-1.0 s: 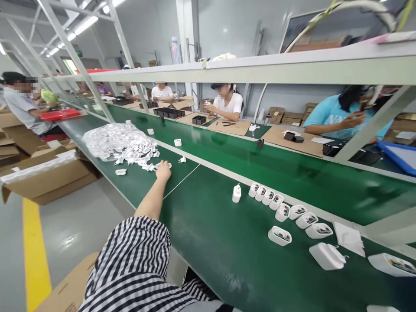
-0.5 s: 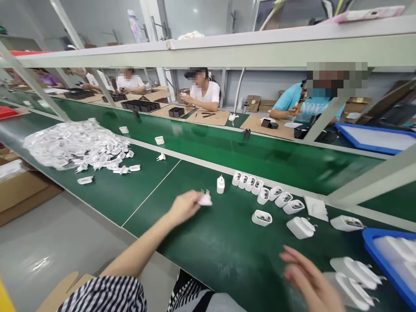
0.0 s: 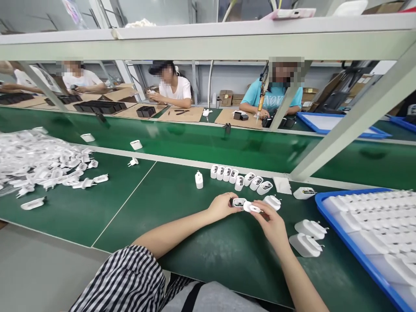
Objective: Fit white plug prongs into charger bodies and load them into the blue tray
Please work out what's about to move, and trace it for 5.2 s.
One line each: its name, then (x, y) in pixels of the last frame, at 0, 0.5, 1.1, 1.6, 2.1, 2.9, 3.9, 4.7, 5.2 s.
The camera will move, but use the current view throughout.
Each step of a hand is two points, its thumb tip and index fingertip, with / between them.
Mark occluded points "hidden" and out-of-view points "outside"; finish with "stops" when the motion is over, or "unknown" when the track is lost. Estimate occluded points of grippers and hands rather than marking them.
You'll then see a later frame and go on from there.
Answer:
white plug prong cap: (252, 208) (242, 206) (244, 207) (286, 259) (308, 253) (334, 259) outside outside (315, 238)
white charger body: (238, 204) (241, 211) (243, 210) (279, 260) (300, 255) (330, 262) outside outside (311, 242)
assembled white charger: (272, 203) (272, 203) (272, 203) (272, 203) (272, 235) (320, 270) outside outside (300, 224)
assembled white charger: (310, 229) (310, 229) (310, 229) (310, 229) (310, 229) (342, 241) outside hidden hidden
assembled white charger: (306, 245) (306, 245) (306, 245) (306, 245) (306, 245) (342, 252) outside hidden hidden
left hand: (241, 214)/(238, 200) (244, 214)/(242, 207) (241, 218)/(236, 210) (268, 259)/(266, 211) (276, 246)/(282, 229) (327, 283)/(342, 235) outside outside (295, 231)/(300, 220)
right hand: (252, 211)/(248, 206) (244, 210)/(239, 205) (245, 212)/(239, 209) (287, 266)/(280, 253) (310, 258)/(324, 247) (369, 257)/(356, 237) outside outside (313, 247)/(312, 235)

